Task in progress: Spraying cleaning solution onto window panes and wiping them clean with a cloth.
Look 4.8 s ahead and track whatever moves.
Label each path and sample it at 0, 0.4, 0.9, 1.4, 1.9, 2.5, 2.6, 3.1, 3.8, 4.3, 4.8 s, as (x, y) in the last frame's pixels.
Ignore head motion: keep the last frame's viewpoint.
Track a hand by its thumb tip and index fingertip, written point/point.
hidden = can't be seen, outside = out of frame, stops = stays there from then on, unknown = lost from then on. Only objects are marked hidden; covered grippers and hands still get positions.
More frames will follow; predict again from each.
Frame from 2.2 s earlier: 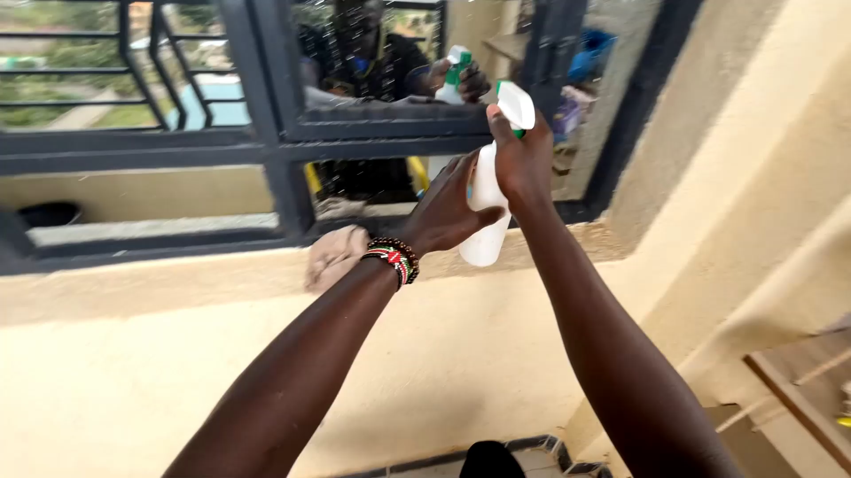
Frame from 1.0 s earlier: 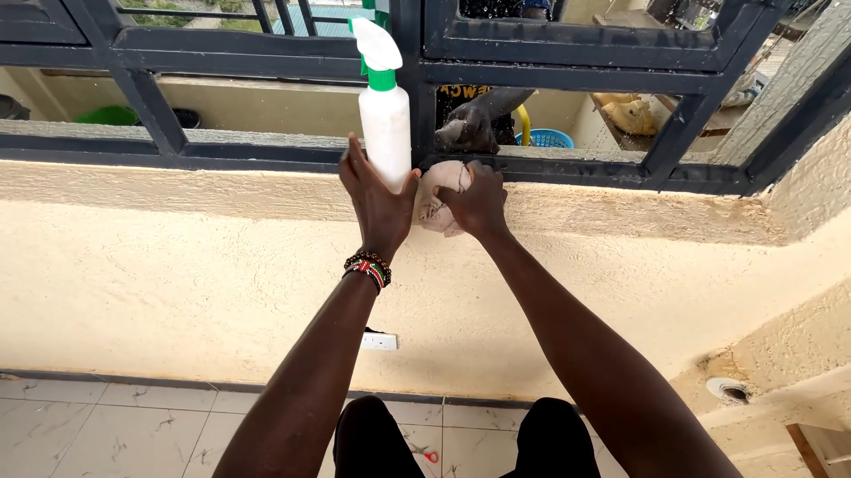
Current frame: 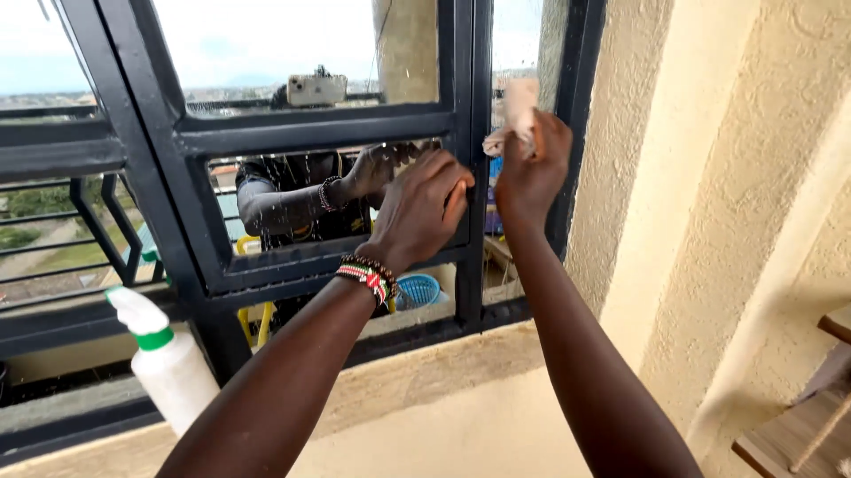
beige cleaning cloth: (516, 113) outside outside outside (554, 49) (546, 98) (532, 25) (497, 98) (486, 27) (516, 85) (522, 188)
left hand: (466, 187)/(468, 183) (457, 123)/(453, 116) (492, 49)/outside (491, 61)/outside (498, 68)/(477, 8) (484, 56)/(480, 19) (477, 57)/(479, 14) (471, 57)/(480, 18) (466, 62)/(486, 11) (473, 66)/(487, 32) (462, 63)/(485, 36)
right hand: (516, 139)/(522, 124) (476, 24)/outside (514, 7)/outside outside (558, 69)/(573, 30) (535, 123)/(556, 84) (546, 32)/outside (498, 129)/(494, 94) (503, 43)/(483, 21) (530, 119)/(518, 78) (524, 203)/(515, 181)

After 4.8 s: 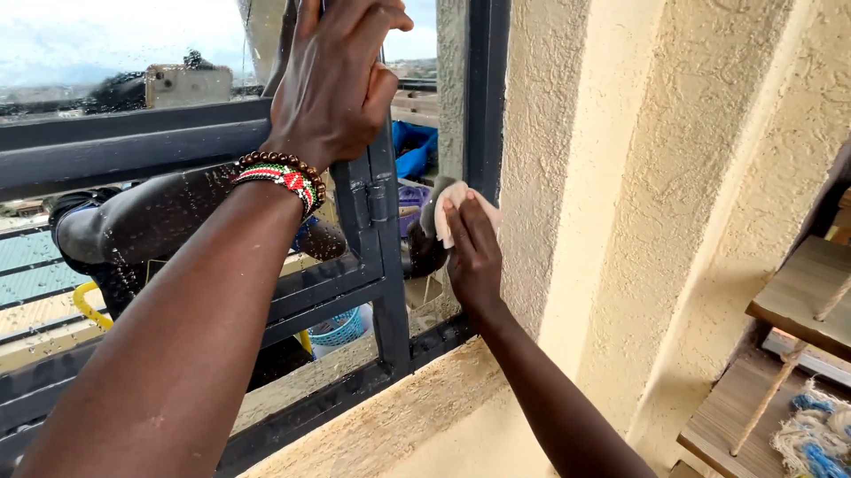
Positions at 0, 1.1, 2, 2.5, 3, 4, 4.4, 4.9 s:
beige cleaning cloth: (459, 210) (468, 62) (420, 185) (428, 225) (409, 76) (437, 50) (447, 41) outside
left hand: (372, 66)/(398, 30) (382, 52)/(410, 16) (392, 68)/outside (391, 70)/outside (371, 47)/outside (372, 43)/outside (384, 73)/outside (385, 76)/outside
right hand: (460, 222)/(449, 200) (457, 94)/(469, 50) (417, 187)/(410, 186) (431, 243)/(412, 225) (406, 93)/(408, 76) unknown

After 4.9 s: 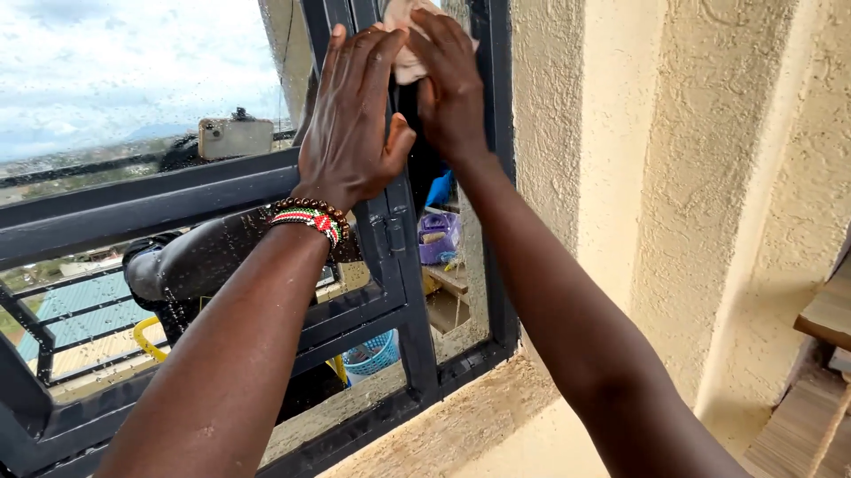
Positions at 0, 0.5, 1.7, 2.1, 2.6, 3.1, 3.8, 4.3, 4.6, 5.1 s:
beige cleaning cloth: (410, 35) (446, 252) (476, 251) (449, 80) (503, 144) (500, 227) (502, 243) (493, 119) (493, 205) (490, 165)
left hand: (401, 124)/(398, 27) (416, 159)/(430, 132) (437, 211)/(442, 202) (440, 203)/(443, 199) (437, 204)/(443, 204) stops
right hand: (431, 64)/(412, 23) (450, 269)/(433, 251) (476, 262)/(481, 228) (467, 97)/(462, 61) (511, 176)/(503, 143) (498, 250)/(488, 216) (495, 264)/(491, 231) (490, 166)/(484, 124) (492, 233)/(489, 199) (486, 200)/(490, 164)

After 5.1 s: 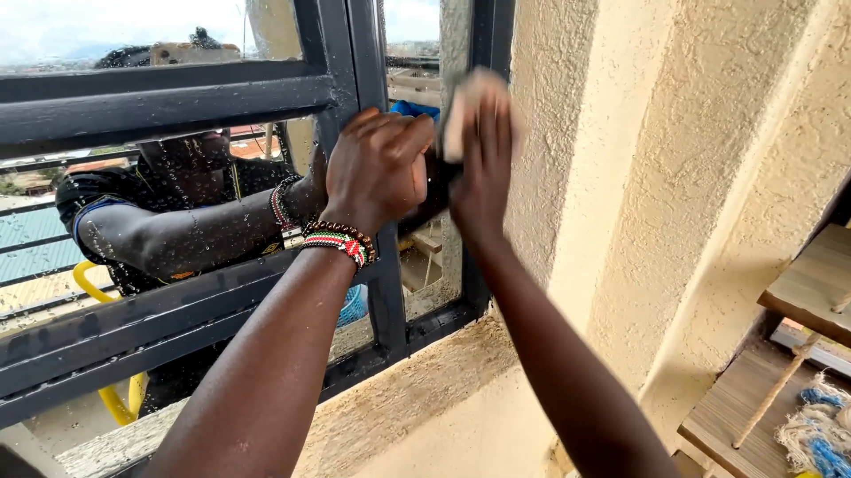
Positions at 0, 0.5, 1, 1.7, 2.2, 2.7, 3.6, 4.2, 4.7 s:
beige cleaning cloth: (471, 106) (468, 100) (466, 94) (468, 71) (465, 180) (463, 40) outside (397, 110) outside
left hand: (412, 146)/(418, 144) (410, 143)/(421, 136) (411, 146)/(423, 134) (409, 145)/(419, 140) (407, 149)/(420, 140) (408, 148)/(416, 143) (408, 144)/(412, 147) (402, 149)/(392, 95) (403, 136)/(370, 42)

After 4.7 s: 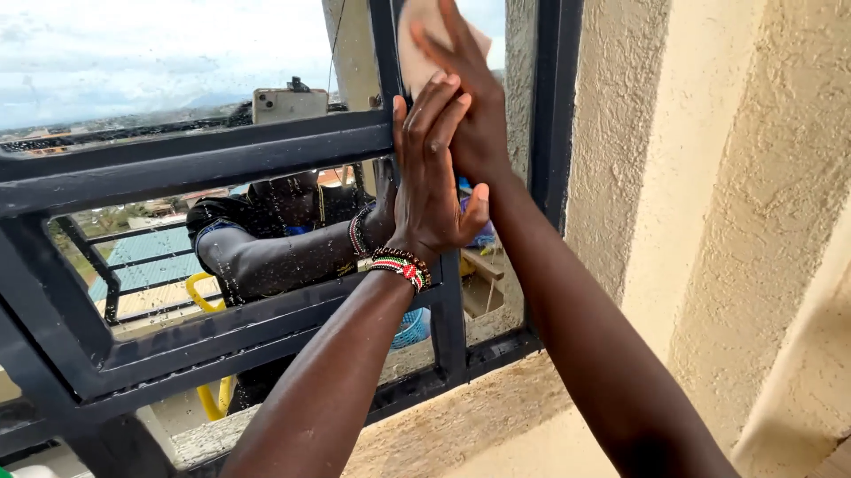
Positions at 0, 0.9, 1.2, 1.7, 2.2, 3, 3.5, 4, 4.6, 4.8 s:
beige cleaning cloth: (428, 40) (483, 153) (475, 279) (466, 269) (484, 280) (535, 201) (528, 231) (534, 180) (542, 111) (543, 148)
left hand: (489, 177)/(463, 97) (487, 183)/(485, 113) (490, 182)/(499, 157) (487, 195)/(481, 111) (509, 193)/(514, 148) (511, 172)/(498, 160) (507, 172)/(497, 168) (513, 174)/(505, 171) stops
right hand: (440, 87)/(424, 30) (465, 156)/(466, 143) (474, 276)/(468, 263) (466, 245)/(462, 227) (481, 275)/(485, 262) (523, 226)/(534, 192) (532, 244)/(538, 208) unknown

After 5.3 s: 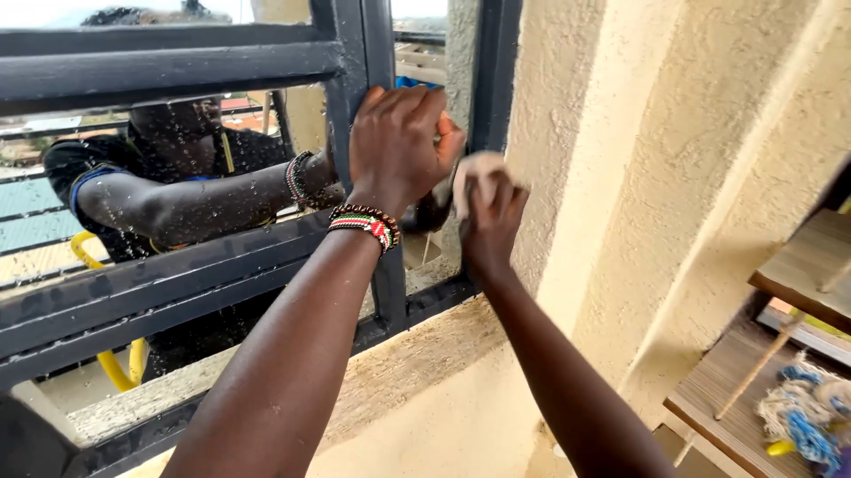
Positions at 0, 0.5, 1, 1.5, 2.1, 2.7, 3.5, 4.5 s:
beige cleaning cloth: (479, 178) outside (421, 87) (416, 216) (435, 307) (452, 277) (422, 305) (474, 274)
left hand: (447, 120)/(435, 120) (431, 105)/(412, 66) (425, 127)/(420, 48) (433, 140)/(429, 108) (450, 249)/(447, 215) (420, 342)/(404, 286) (417, 350)/(403, 295) (422, 353)/(407, 296)
right hand: (475, 206)/(473, 174) outside (414, 95)/(418, 65) (422, 198)/(416, 181) (436, 306)/(427, 288) (448, 295)/(442, 282) (428, 319)/(425, 299) (480, 288)/(480, 269)

